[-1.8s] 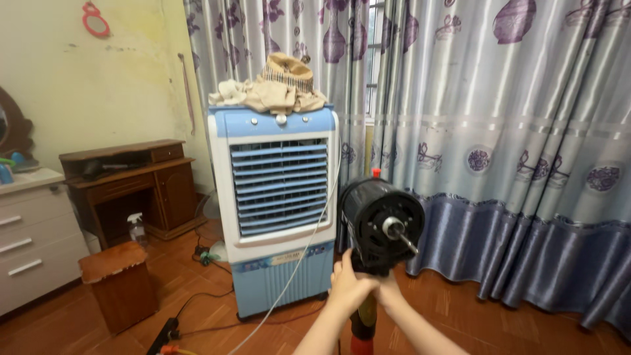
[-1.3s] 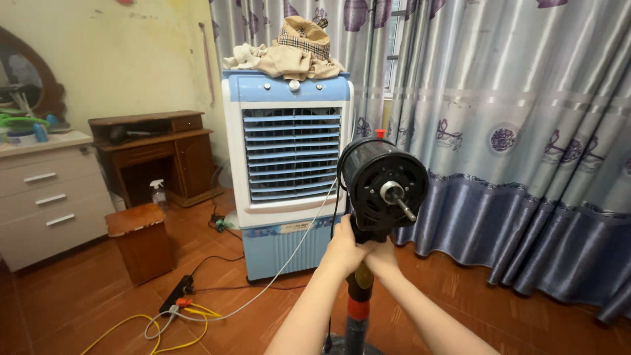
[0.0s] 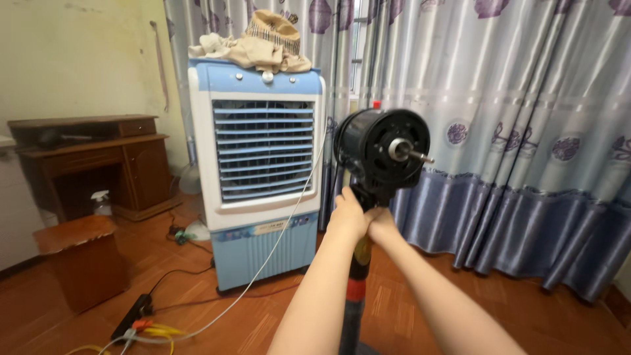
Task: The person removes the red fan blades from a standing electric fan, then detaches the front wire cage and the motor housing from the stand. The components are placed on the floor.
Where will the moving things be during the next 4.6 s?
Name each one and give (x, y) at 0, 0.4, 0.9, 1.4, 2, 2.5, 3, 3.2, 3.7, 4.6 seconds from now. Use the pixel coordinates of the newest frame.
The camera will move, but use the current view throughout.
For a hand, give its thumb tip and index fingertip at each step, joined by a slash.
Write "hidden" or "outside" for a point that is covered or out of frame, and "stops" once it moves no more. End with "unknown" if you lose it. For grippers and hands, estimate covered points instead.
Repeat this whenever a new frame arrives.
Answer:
black fan motor housing with neck: (381, 163) (379, 157) (380, 150) (373, 152) (369, 150) (372, 152) (369, 156) (367, 156) (371, 158) (366, 155)
left hand: (379, 211)/(346, 191) (378, 210)/(346, 189) (371, 273)/(345, 263) (371, 272)/(342, 263) (365, 269)/(355, 265) (370, 278)/(361, 272) (366, 279)/(358, 276) (366, 276)/(357, 276) (367, 280)/(357, 272) (365, 278)/(344, 261)
right hand: (360, 210)/(360, 209) (355, 210)/(361, 213) (351, 211)/(356, 209) (348, 212)/(356, 201) (348, 211)/(352, 206) (350, 211)/(357, 204) (350, 218)/(351, 215) stops

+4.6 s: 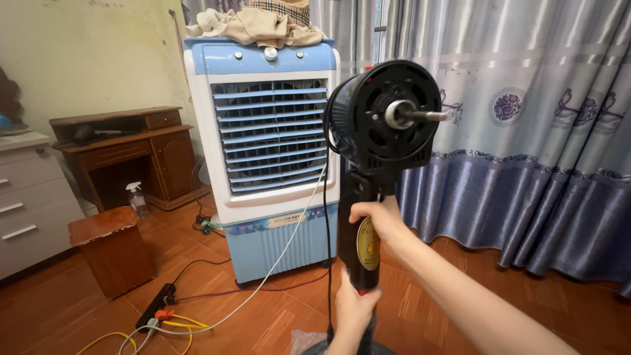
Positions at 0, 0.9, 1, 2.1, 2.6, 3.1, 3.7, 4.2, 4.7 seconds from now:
black fan motor housing with neck: (382, 135) (392, 138) (393, 136) (399, 139) (388, 132) (391, 128) (393, 124) (399, 126) (381, 128)
left hand: (379, 287)/(355, 265) (382, 286)/(367, 267) (383, 287)/(370, 272) (386, 285)/(373, 264) (384, 280)/(361, 266) (384, 274)/(356, 260) (380, 277)/(363, 267) (385, 284)/(370, 272) (384, 285)/(367, 278)
right hand: (354, 215)/(357, 209) (355, 210)/(361, 198) (358, 213)/(361, 202) (364, 212)/(368, 209) (351, 208)/(358, 201) (347, 222)/(368, 197) (355, 223)/(371, 203) (369, 230)/(373, 219) (376, 242)/(352, 215)

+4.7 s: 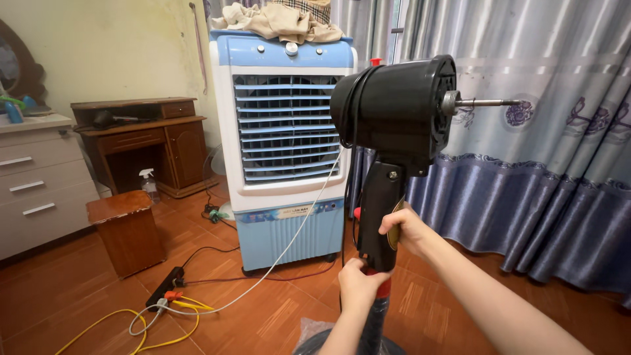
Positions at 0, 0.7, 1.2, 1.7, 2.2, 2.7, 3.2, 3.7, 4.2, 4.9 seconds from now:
black fan motor housing with neck: (395, 124) (386, 130) (381, 127) (380, 127) (382, 129) (380, 134) (383, 130) (378, 129) (376, 130) (369, 127)
left hand: (390, 274)/(373, 267) (388, 267)/(359, 246) (379, 270)/(359, 249) (363, 265)/(360, 253) (354, 256)/(356, 252) (363, 272)/(351, 257) (379, 276)/(357, 253) (377, 277)/(354, 250) (382, 276)/(353, 254) (347, 259)/(343, 253)
right hand: (386, 230)/(364, 205) (362, 215)/(367, 202) (354, 241)/(365, 211) (360, 241)/(361, 215) (350, 235)/(378, 218) (354, 242)/(366, 223) (360, 257)/(358, 241) (354, 255)/(357, 235) (363, 266)/(354, 248) (358, 262)/(354, 245)

